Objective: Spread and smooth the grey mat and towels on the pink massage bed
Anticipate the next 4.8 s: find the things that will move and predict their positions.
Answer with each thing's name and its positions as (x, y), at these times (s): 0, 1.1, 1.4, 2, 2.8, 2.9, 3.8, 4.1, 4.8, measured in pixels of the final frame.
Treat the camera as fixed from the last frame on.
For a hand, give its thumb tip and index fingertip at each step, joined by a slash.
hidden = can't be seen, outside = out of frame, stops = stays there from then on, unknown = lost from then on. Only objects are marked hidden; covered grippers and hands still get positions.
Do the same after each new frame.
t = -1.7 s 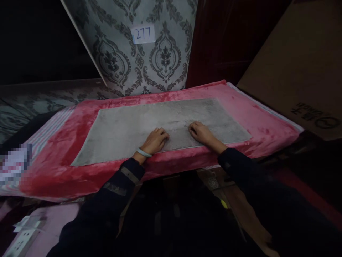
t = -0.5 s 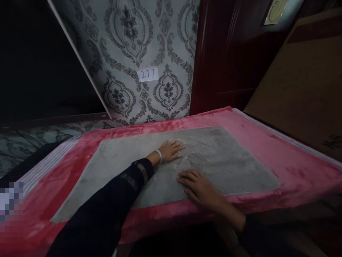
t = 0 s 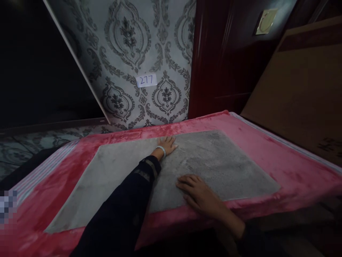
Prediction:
grey towel: (165, 170) (165, 170) (165, 170) (165, 170) (165, 170) (165, 170) (165, 170) (155, 169) (156, 168)
left hand: (177, 145)/(175, 139) (89, 195)/(89, 182) (121, 190)/(122, 174) (134, 192)/(134, 177) (134, 191)/(134, 176) (133, 190)/(134, 175) (176, 222)/(181, 200) (174, 210)/(177, 193) (182, 200)/(181, 199)
right hand: (185, 196)/(174, 187) (186, 199)/(177, 189) (180, 182)/(174, 171) (177, 160)/(174, 150) (217, 188)/(210, 174) (219, 190)/(211, 176) (245, 184)/(237, 173) (263, 171)/(260, 168) (269, 171)/(266, 168)

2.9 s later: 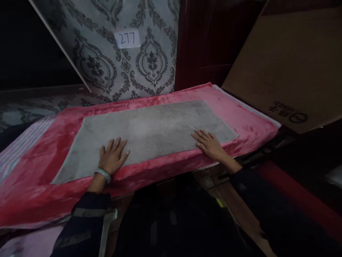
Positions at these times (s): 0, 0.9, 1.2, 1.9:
left hand: (126, 151)/(125, 141) (164, 167)/(167, 152) (162, 158)/(164, 148) (168, 151)/(168, 151)
right hand: (196, 143)/(191, 135) (215, 137)/(210, 131) (228, 128)/(227, 127) (232, 128)/(231, 127)

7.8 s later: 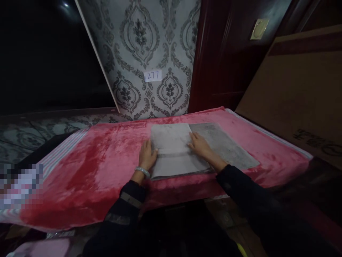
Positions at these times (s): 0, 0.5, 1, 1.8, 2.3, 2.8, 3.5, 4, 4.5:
grey towel: (191, 148) (189, 148) (189, 148) (189, 148) (188, 148) (183, 151) (187, 149) stops
left hand: (157, 149)/(152, 139) (169, 156)/(165, 147) (169, 158)/(167, 147) (157, 181)/(159, 170) (153, 179)/(159, 177) (145, 181)/(153, 170) (165, 173)/(164, 159) (163, 173)/(163, 160) (162, 170)/(162, 158)
right hand: (187, 143)/(187, 133) (185, 149)/(185, 140) (172, 135)/(173, 130) (159, 129)/(157, 125) (155, 129)/(158, 130) (150, 130)/(152, 131) (151, 141)/(149, 135) (171, 130)/(172, 124) (187, 143)/(187, 135)

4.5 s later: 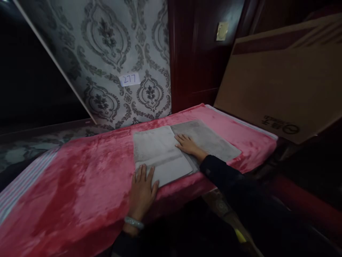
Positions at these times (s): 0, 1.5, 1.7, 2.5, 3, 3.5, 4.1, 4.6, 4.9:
grey towel: (177, 150) hidden (167, 155) (167, 156) (166, 154) stops
left hand: (155, 180)/(153, 167) (176, 174)/(175, 163) (157, 156)/(158, 151) (171, 146)/(165, 132) (153, 135)/(153, 134) (151, 137)/(151, 135) (155, 140)/(152, 135) (153, 142)/(150, 137) (173, 147)/(176, 139)

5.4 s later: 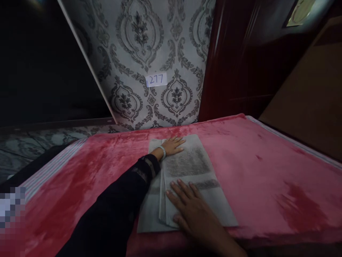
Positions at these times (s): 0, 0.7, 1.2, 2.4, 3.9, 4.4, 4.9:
left hand: (183, 150)/(185, 142) (179, 159)/(180, 148) (163, 206)/(170, 190) (169, 195)/(164, 178) (199, 149)/(200, 141) (198, 143)/(195, 135) (183, 157)/(185, 149)
right hand: (175, 217)/(164, 193) (174, 212)/(167, 192) (202, 209)/(194, 192) unknown

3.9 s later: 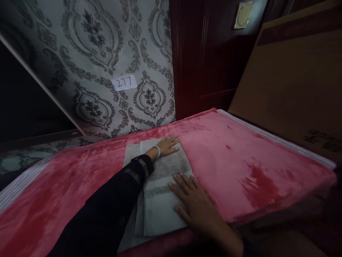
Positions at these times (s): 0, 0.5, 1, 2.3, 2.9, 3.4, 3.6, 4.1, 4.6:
grey towel: (159, 186) (159, 186) (159, 186) (159, 186) (158, 182) (160, 185) (159, 186) (143, 219) (139, 218)
left hand: (178, 150)/(179, 141) (176, 144)/(173, 136) (161, 161)/(163, 152) (156, 180)/(160, 166) (162, 234)/(164, 212) (160, 226)/(165, 212) (158, 221)/(162, 213) outside/(129, 253) outside/(127, 232)
right hand: (175, 208)/(168, 185) (176, 205)/(169, 185) (152, 217)/(142, 197) (149, 247)/(143, 215) (199, 192)/(199, 177) (195, 198)/(198, 175) (196, 199)/(196, 173) outside/(176, 222) outside/(177, 224)

